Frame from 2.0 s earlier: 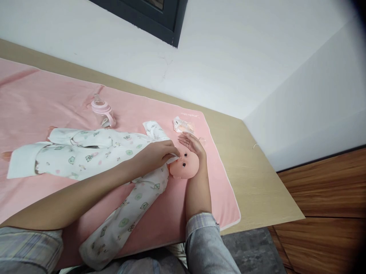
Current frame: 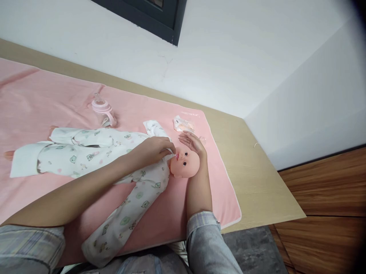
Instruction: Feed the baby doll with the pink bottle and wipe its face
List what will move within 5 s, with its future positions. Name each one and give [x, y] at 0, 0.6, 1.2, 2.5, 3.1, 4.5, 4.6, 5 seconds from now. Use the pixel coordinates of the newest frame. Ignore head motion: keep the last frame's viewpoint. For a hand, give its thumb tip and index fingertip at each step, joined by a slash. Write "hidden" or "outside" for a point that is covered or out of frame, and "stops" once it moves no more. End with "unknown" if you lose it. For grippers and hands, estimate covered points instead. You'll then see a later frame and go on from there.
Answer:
white folded wipe: [169, 156] [171, 154] [172, 159] [161, 136] [159, 134] [185, 124] stops
left hand: [169, 150]/[173, 155] [171, 147]/[176, 152] [173, 152]/[178, 157] [162, 130]/[165, 127] [161, 129]/[162, 128] [94, 102]/[80, 86] [100, 112]/[86, 90] [106, 118]/[99, 99]
right hand: [187, 134]/[185, 132] [187, 133]/[185, 133] [187, 133]/[184, 132] [196, 132]/[189, 128] [169, 153]/[158, 144] [206, 129]/[203, 126] [206, 133]/[206, 129] [199, 141]/[209, 134]

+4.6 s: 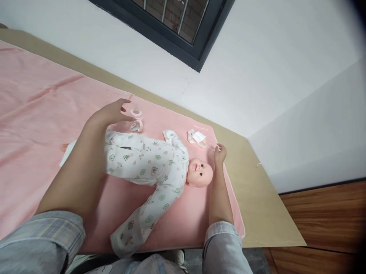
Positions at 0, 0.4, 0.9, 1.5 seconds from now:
pink baby bottle: [136, 119] [136, 118] [143, 110] [187, 141]
clear bottle cap: [211, 150] [212, 153] [213, 152] [216, 136]
left hand: [138, 120]/[130, 101] [140, 125]/[137, 108] [151, 115]/[145, 102] [189, 151]/[194, 124]
right hand: [217, 147]/[217, 144] [209, 154]/[218, 149] [210, 151]/[217, 148] [211, 144]/[224, 124]

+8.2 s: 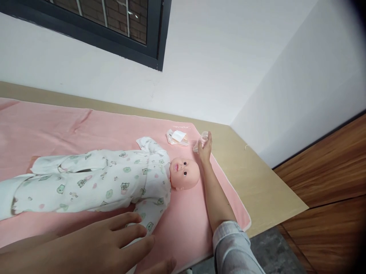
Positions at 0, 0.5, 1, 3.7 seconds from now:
pink baby bottle: [205, 138] [206, 135] [207, 133] [96, 137]

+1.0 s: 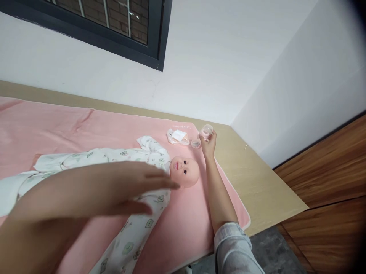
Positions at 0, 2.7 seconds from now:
pink baby bottle: [207, 132] [97, 135]
left hand: [152, 207]/[179, 188] [103, 120]/[78, 105]
right hand: [201, 135]/[210, 129] [202, 143]/[205, 144]

